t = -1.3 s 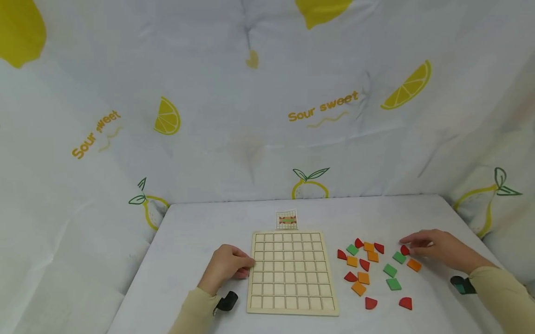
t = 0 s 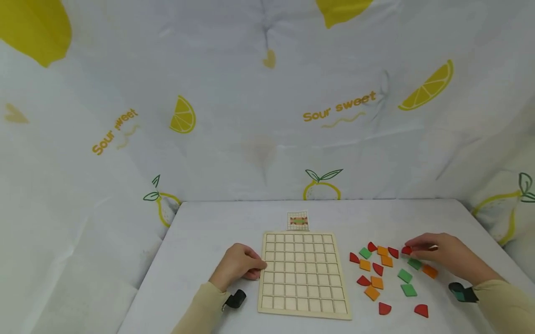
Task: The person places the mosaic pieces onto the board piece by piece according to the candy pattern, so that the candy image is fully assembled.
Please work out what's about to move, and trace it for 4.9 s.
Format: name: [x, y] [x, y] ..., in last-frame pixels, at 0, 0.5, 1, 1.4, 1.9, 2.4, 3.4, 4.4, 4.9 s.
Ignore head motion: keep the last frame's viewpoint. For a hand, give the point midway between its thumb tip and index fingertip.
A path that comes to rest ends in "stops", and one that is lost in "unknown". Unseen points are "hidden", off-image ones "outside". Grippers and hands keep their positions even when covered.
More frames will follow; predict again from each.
red quarter-circle mosaic piece: [406, 250] [347, 251] [333, 258] stops
right hand: [415, 252] [355, 254] [340, 261] [337, 260] [338, 261] [338, 260] [338, 260] [431, 269] [441, 275]

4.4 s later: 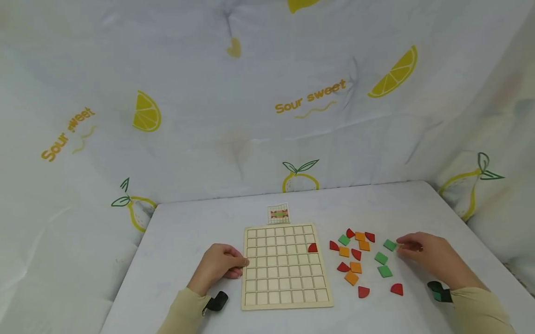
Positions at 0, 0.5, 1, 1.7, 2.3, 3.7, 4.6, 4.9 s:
orange square mosaic piece: [403, 251] [403, 251] [403, 251] [335, 246] [317, 256] stops
right hand: [405, 250] [414, 254] [414, 256] [343, 250] [325, 259] [326, 258] [378, 235] [380, 236]

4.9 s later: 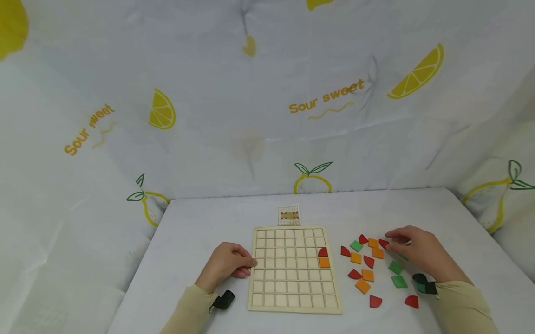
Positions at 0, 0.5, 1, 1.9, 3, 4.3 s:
red quarter-circle mosaic piece: [384, 243] [384, 244] [384, 243] [330, 265] [325, 273] [327, 274]
right hand: [394, 243] [392, 247] [394, 247] [338, 271] [333, 278] [415, 257]

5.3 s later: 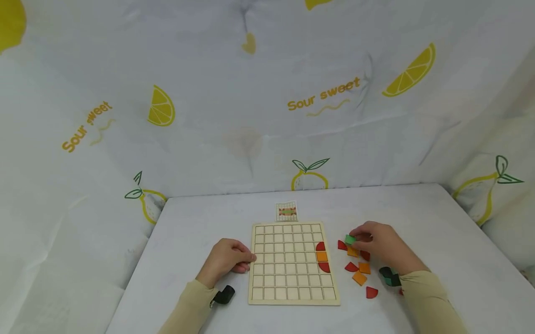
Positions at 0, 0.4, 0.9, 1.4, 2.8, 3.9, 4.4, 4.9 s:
green square mosaic piece: [350, 240] [317, 249] [310, 255] stops
right hand: [358, 243] [326, 253] [318, 260] [319, 260] [369, 255] [393, 267] [407, 286] [411, 294]

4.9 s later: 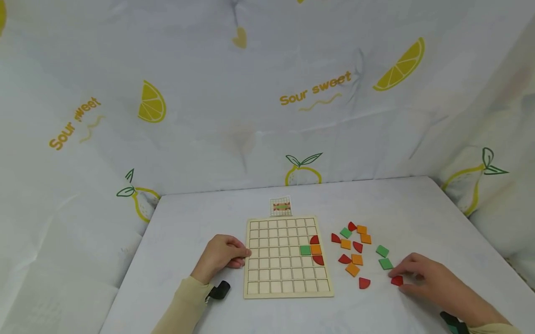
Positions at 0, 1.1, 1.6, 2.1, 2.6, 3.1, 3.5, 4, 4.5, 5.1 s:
red quarter-circle mosaic piece: [397, 280] [336, 238] [308, 238] [303, 240] stops
right hand: [401, 284] [343, 245] [314, 243] [308, 243] [309, 243] [338, 245] [367, 263] [374, 282] [369, 286] [369, 285]

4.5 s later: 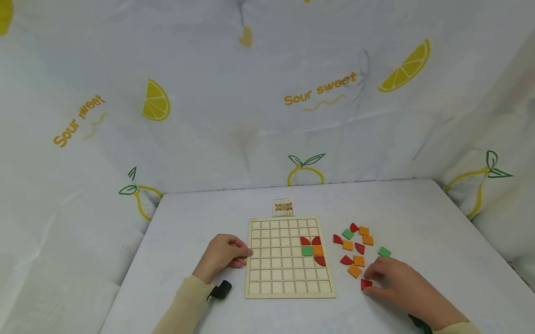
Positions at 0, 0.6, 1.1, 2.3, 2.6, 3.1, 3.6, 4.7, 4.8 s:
red quarter-circle mosaic piece: [366, 284] [366, 284] [366, 282] [365, 282] [365, 282] [363, 281] [333, 267] [307, 262] [308, 262]
right hand: [371, 288] [370, 287] [372, 286] [370, 287] [370, 287] [368, 287] [336, 274] [314, 266] [314, 266]

